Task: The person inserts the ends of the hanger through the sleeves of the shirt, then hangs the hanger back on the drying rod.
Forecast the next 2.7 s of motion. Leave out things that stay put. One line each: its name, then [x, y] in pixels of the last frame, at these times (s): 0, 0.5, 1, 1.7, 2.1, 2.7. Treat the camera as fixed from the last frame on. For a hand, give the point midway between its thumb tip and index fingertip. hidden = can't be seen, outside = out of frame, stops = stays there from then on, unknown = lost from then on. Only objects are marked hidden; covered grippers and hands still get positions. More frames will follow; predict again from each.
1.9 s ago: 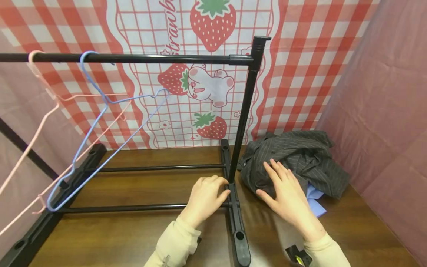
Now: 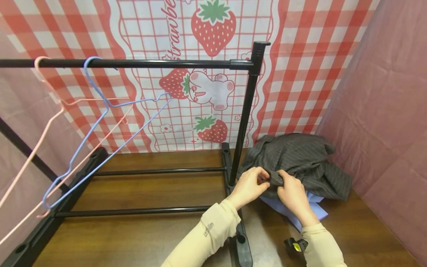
dark gray pinstriped shirt: [296, 165] [295, 167] [292, 170] [294, 178] [291, 180] [290, 174]
left hand: [272, 180] [265, 174] [259, 172] [261, 169] [271, 166] [289, 184]
right hand: [283, 179] [282, 175] [281, 177] [282, 180] [284, 171] [299, 166]

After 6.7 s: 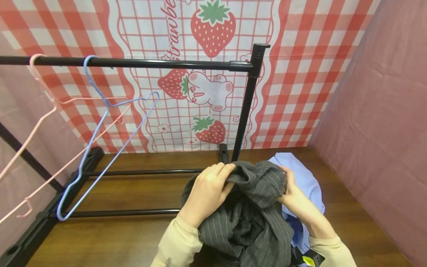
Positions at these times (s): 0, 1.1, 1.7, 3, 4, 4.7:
left hand: [238, 173] [232, 183] [209, 177] [214, 178] [221, 187] [218, 170]

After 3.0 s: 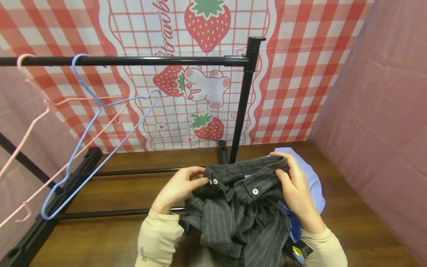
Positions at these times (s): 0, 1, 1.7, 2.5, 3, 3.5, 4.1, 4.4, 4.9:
dark gray pinstriped shirt: [238, 211] [240, 212] [237, 210] [230, 205] [230, 209] [229, 212] stops
left hand: [212, 176] [219, 185] [215, 168] [208, 154] [212, 159] [214, 164] [213, 159] [212, 158] [183, 144]
right hand: [278, 160] [274, 161] [270, 162] [267, 147] [262, 155] [259, 158] stops

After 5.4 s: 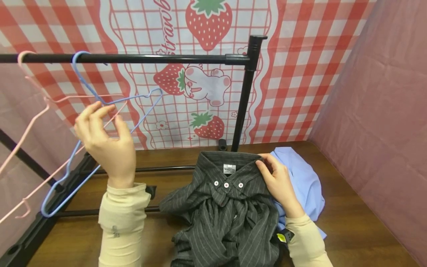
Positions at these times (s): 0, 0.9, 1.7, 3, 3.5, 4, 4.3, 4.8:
blue clothes hanger: [105, 128] [118, 125] [119, 117] [199, 124] [220, 106] [229, 110] [237, 118] [241, 139]
left hand: [121, 112] [115, 102] [111, 99] [171, 110] [187, 102] [200, 104] [209, 113] [220, 123]

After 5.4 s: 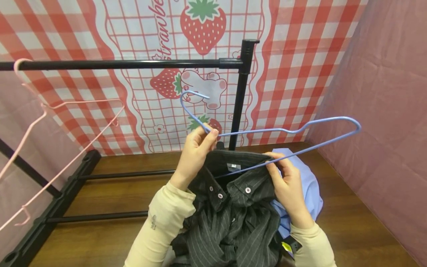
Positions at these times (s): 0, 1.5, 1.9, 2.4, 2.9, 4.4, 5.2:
dark gray pinstriped shirt: [230, 214] [230, 211] [227, 210] [225, 210] [222, 211] [224, 209] [215, 207]
blue clothes hanger: [230, 152] [215, 163] [210, 166] [208, 161] [203, 167] [198, 169] [201, 165]
left hand: [221, 135] [205, 143] [201, 147] [198, 146] [201, 151] [192, 151] [200, 153]
right hand: [269, 158] [275, 155] [267, 157] [255, 166] [272, 162] [275, 155] [252, 162]

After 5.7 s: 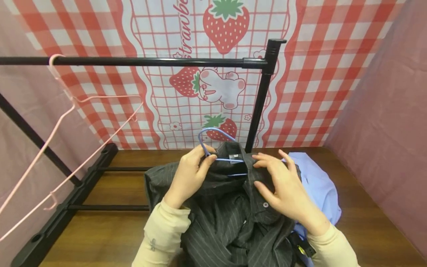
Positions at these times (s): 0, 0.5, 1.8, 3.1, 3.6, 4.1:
dark gray pinstriped shirt: [231, 208] [231, 212] [232, 212] [233, 212] [234, 212] [221, 207]
blue clothes hanger: [220, 165] [222, 163] [249, 163] [254, 165] [250, 165] [221, 153]
left hand: [220, 154] [217, 155] [181, 165] unknown
right hand: [258, 172] [270, 167] [286, 168] [289, 167] [282, 163] [288, 163]

